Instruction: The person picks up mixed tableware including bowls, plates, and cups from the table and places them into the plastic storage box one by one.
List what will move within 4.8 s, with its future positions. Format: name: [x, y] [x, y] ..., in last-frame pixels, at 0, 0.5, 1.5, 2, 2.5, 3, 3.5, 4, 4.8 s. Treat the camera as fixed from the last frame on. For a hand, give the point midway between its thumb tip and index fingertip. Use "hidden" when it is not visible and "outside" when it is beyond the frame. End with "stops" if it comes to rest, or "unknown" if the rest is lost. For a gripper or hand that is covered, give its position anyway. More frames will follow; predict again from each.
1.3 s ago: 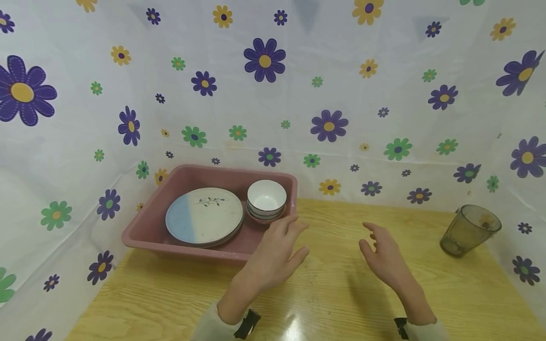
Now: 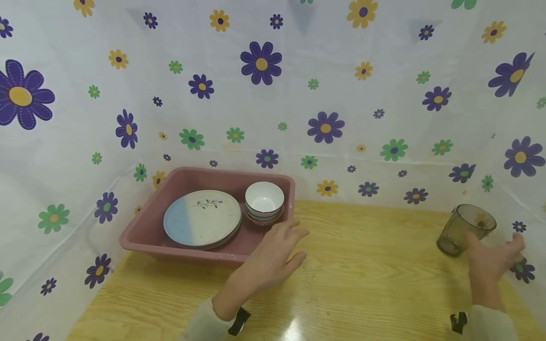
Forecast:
smoky translucent cup: [465, 230] [465, 230] [465, 229] [466, 228] [470, 225] [468, 220] [456, 216] [442, 215] [414, 213]
left hand: [296, 238] [298, 241] [297, 244] [297, 241] [297, 241] [294, 238] [297, 228] [307, 227] [316, 232]
right hand: [470, 228] [465, 223] [451, 221] [452, 220] [454, 218] [450, 214] [438, 211] [422, 212] [396, 211]

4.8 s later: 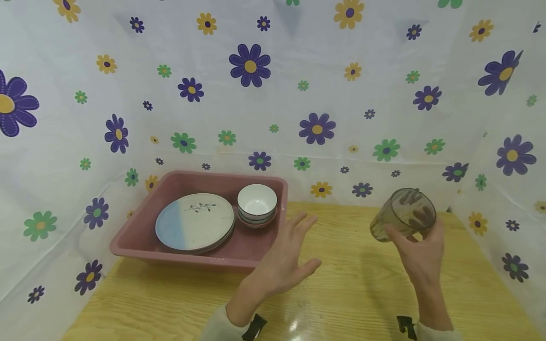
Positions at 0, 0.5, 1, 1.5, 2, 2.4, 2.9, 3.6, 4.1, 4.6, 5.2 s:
smoky translucent cup: [404, 215] [383, 218] [360, 226] [339, 237] [330, 241] [329, 242] [323, 244] [313, 239] [302, 226] [282, 199] [261, 186]
left hand: [306, 235] [307, 236] [309, 237] [311, 241] [308, 239] [308, 239] [304, 241] [295, 236] [283, 225] [265, 201] [248, 186]
right hand: [387, 212] [370, 215] [347, 222] [327, 232] [318, 239] [317, 240] [312, 242] [307, 239] [304, 239] [286, 239] [268, 237]

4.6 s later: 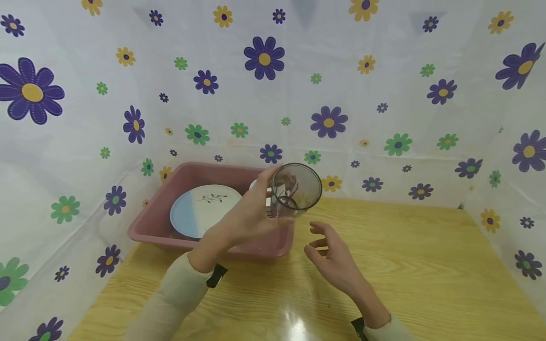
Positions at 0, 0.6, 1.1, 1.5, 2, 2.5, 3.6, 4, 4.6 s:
smoky translucent cup: [293, 191] [273, 179] [271, 195] [275, 197] [277, 209] [275, 214] [271, 223] [271, 224] hidden
left hand: [278, 191] [261, 177] [259, 188] [266, 191] [268, 200] [266, 206] [261, 213] [260, 214] unknown
right hand: [297, 230] [279, 228] stops

